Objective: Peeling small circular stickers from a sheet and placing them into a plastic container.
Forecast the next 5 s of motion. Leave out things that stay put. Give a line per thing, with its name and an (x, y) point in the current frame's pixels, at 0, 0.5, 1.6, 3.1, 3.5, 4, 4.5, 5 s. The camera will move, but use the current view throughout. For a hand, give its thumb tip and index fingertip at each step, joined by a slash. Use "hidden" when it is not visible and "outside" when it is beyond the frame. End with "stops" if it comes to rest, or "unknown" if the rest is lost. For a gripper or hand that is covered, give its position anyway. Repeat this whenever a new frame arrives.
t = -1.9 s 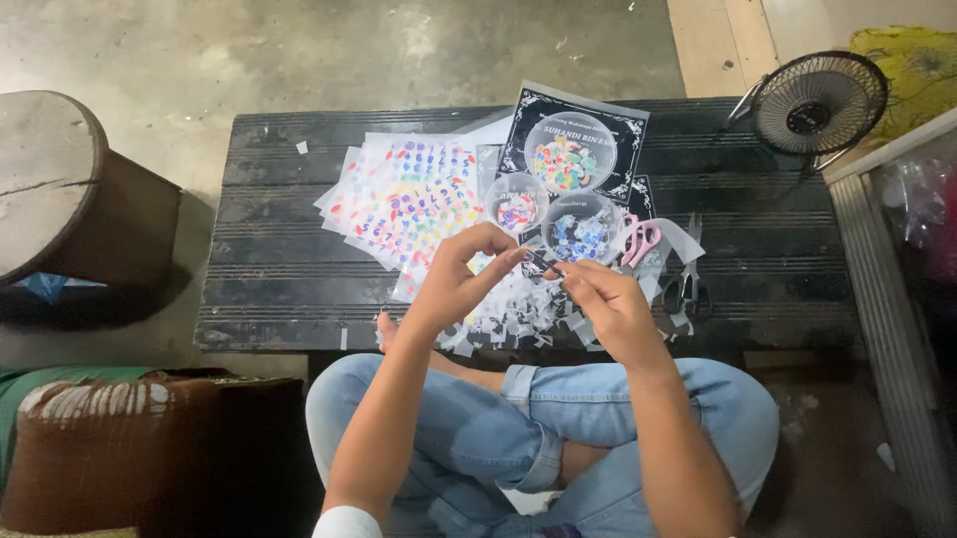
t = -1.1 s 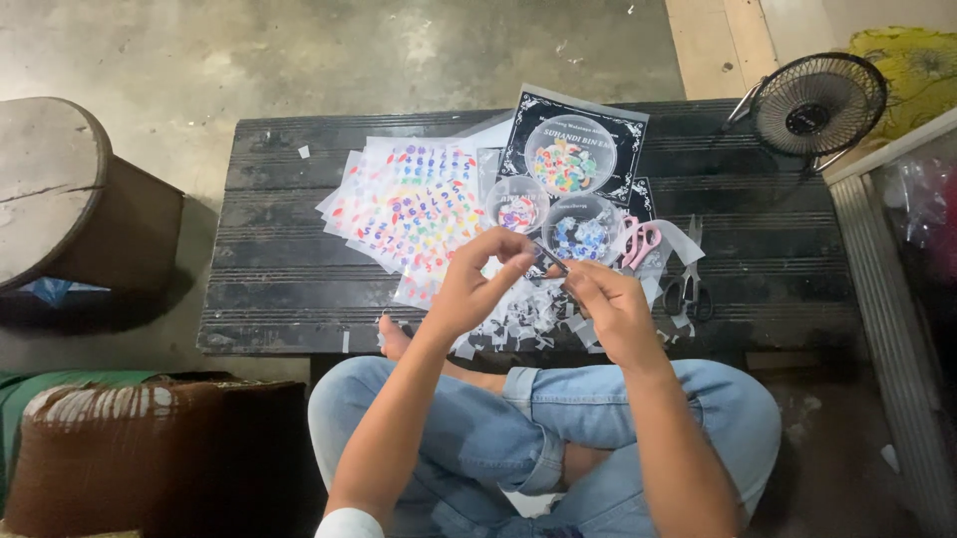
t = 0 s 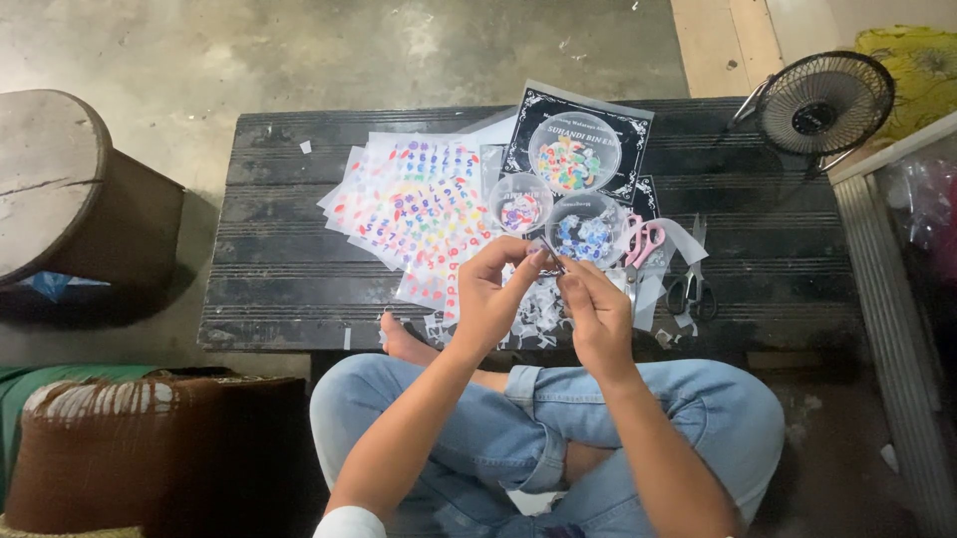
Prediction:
left hand: (546, 253)/(545, 255) (531, 245)/(538, 254) (540, 260)/(543, 251) (547, 260)/(543, 270) (540, 258)/(541, 273) (534, 261)/(534, 274) (530, 261)/(530, 276) (539, 263)/(539, 277)
right hand: (571, 274)/(550, 253) (572, 276)/(547, 265) (572, 273)/(547, 266) (571, 279)/(548, 267) (574, 281)/(550, 265) (574, 278)/(550, 265) (570, 283)/(547, 277) (567, 281)/(543, 274)

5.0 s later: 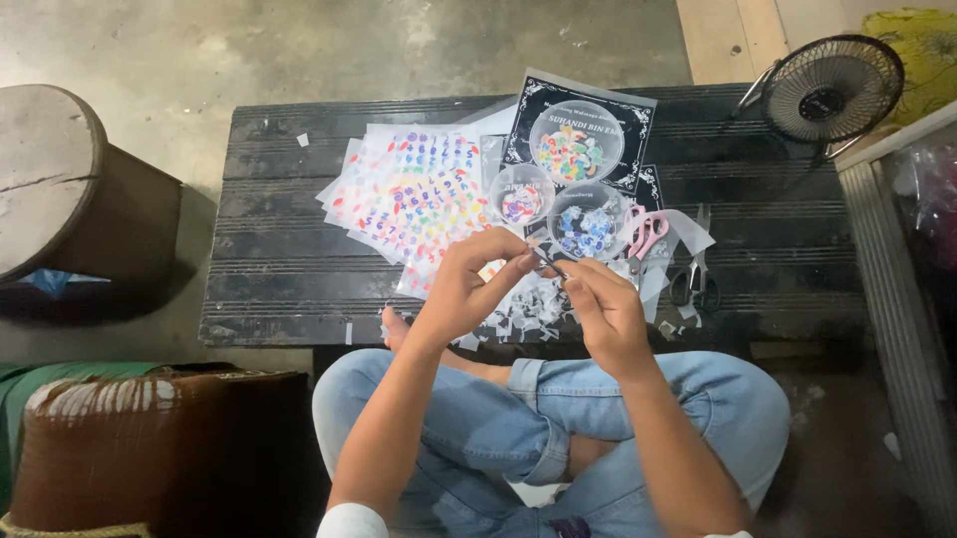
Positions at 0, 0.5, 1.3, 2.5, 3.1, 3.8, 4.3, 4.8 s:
small black thread snips: (555, 267) (554, 267) (564, 265) (561, 259) (567, 257) (591, 258) (598, 260) (568, 258)
tiny cut-out letter sticker: (538, 253) (543, 257) (549, 257) (545, 251) (548, 253) (563, 273) (567, 266) (540, 246)
left hand: (542, 256)/(542, 271) (543, 259)/(543, 276) (547, 261)/(550, 272) (550, 252)/(548, 259) (545, 254)/(546, 259) (558, 276)/(558, 277) (560, 266)/(561, 268) (538, 250)/(535, 254)
right hand: (570, 275)/(545, 268) (571, 276)/(548, 269) (576, 271)/(550, 261) (573, 267)/(547, 252) (577, 257)/(558, 289) (574, 265)/(569, 286) (576, 263)/(569, 276) (585, 260)/(555, 279)

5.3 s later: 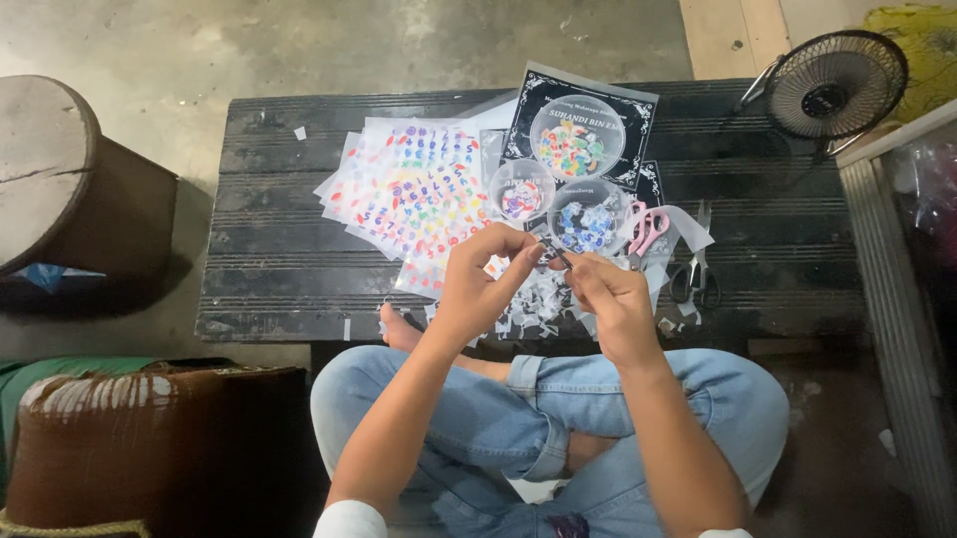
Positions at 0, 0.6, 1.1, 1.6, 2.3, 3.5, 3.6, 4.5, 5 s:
small black thread snips: (562, 256) (572, 253) (572, 252) (573, 252) (590, 258) (578, 260) (577, 258) (553, 189) (619, 231)
tiny cut-out letter sticker: (543, 245) (563, 252) (563, 252) (565, 254) (565, 268) (552, 263) (555, 261) hidden hidden
left hand: (541, 249)/(540, 254) (559, 253)/(559, 257) (561, 254)/(559, 258) (561, 255)/(561, 261) (556, 271)/(559, 275) (546, 264)/(547, 269) (549, 264)/(547, 268) (465, 265)/(457, 248) (485, 271)/(481, 262)
right hand: (578, 264)/(552, 263) (585, 257)/(556, 279) (584, 258)/(569, 293) (585, 259)/(569, 292) (578, 269)/(565, 265) (560, 268)/(554, 274) (560, 261)/(552, 266) (541, 197)/(546, 196) (605, 231)/(613, 228)

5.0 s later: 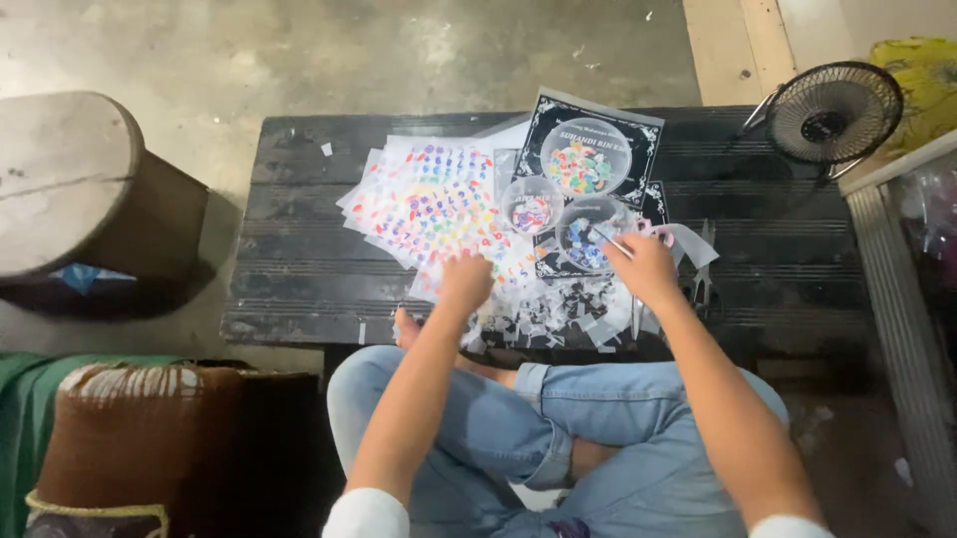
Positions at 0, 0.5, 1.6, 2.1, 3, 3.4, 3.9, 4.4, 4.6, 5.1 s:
small black thread snips: (618, 245) (646, 252) (607, 260) (627, 243) (620, 258) (616, 266) (613, 269) (600, 272) (576, 275) (552, 284)
translucent sticker sheet strip: hidden (503, 280) (532, 251) (573, 243) (559, 275) (560, 281) (557, 281) (533, 261) (523, 254) (524, 256)
small purple sticker cutout: hidden hidden hidden (589, 241) (581, 265) (580, 272) (576, 271) (545, 251) (532, 238) (533, 240)
left hand: (490, 284)/(486, 275) (491, 289)/(490, 283) (521, 255)/(523, 258) (580, 265)/(580, 269) (548, 301)/(541, 271) (550, 301)/(544, 273) (556, 306)/(546, 284) (531, 284)/(521, 268) (525, 277)/(511, 262) (531, 279)/(513, 266)
right hand: (604, 244)/(612, 243) (637, 251)/(641, 251) (577, 264)/(594, 288) (581, 243)/(608, 251) (575, 269)/(586, 263) (570, 270)/(583, 264) (568, 269)/(580, 266) (587, 272)/(576, 267) (578, 282)/(559, 272) (561, 287)/(542, 278)

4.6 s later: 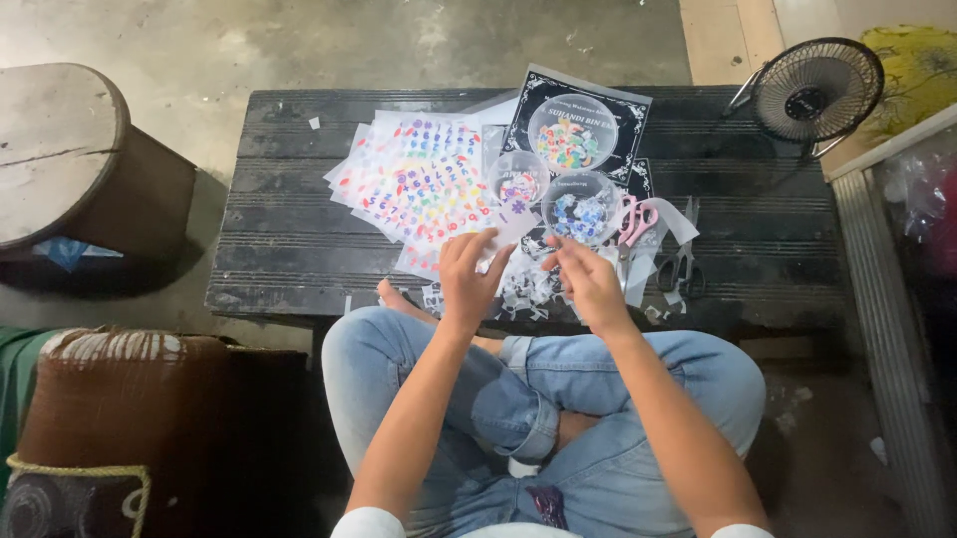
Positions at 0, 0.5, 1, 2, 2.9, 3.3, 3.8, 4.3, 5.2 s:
small black thread snips: (562, 244) (538, 253) (540, 251) (542, 247) (541, 247) (546, 250) stops
translucent sticker sheet strip: (510, 223) (511, 225) (505, 220) (526, 234) (528, 234) (533, 242) (534, 241) (533, 239) (538, 250)
small purple sticker cutout: (519, 206) (520, 208) (508, 202) (536, 219) (540, 219) (548, 226) (548, 226) (546, 221) (561, 234)
left hand: (512, 246)/(497, 230) (518, 248)/(500, 235) (510, 243)/(493, 232) (526, 258)/(515, 243) (528, 258)/(515, 243) (534, 266)/(524, 248) (534, 266)/(525, 248) (533, 264)/(524, 247) (536, 269)/(530, 252)
right hand: (563, 250)/(546, 241) (547, 256)/(529, 248) (547, 252)/(528, 261) (549, 250)/(535, 266) (552, 253)/(536, 261) (553, 248)/(549, 278) (554, 248)/(552, 280) (553, 252)/(539, 267) (557, 249)/(550, 274)

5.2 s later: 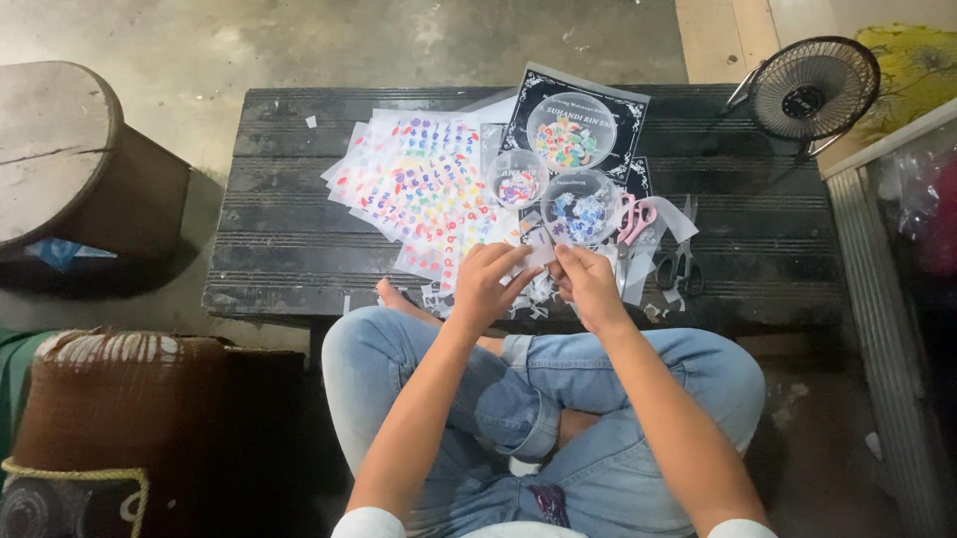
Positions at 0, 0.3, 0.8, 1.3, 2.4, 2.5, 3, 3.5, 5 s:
small black thread snips: (555, 245) (558, 243) (557, 242) (570, 234) (572, 234) (565, 238) (553, 254) (541, 271) (540, 247)
translucent sticker sheet strip: (540, 248) (545, 252) (543, 253) (523, 238) (496, 234) (500, 230) hidden hidden hidden
small purple sticker cutout: (562, 232) (566, 237) (566, 236) hidden hidden hidden (546, 283) (510, 225) (529, 236)
left hand: (538, 267)/(532, 250) (543, 272)/(538, 254) (542, 272)/(539, 253) (530, 255)/(522, 239) (490, 251)/(480, 227) (493, 236)/(480, 217) (543, 286)/(551, 279) (512, 225)/(512, 219) (527, 241)/(530, 251)
right hand: (558, 246)/(551, 272) (560, 240)/(555, 270) (561, 241)/(556, 272) (573, 225)/(566, 262) (580, 232)/(560, 249) (571, 238)/(554, 245) (545, 289)/(545, 291) (546, 284)/(537, 274) (551, 261)/(541, 247)

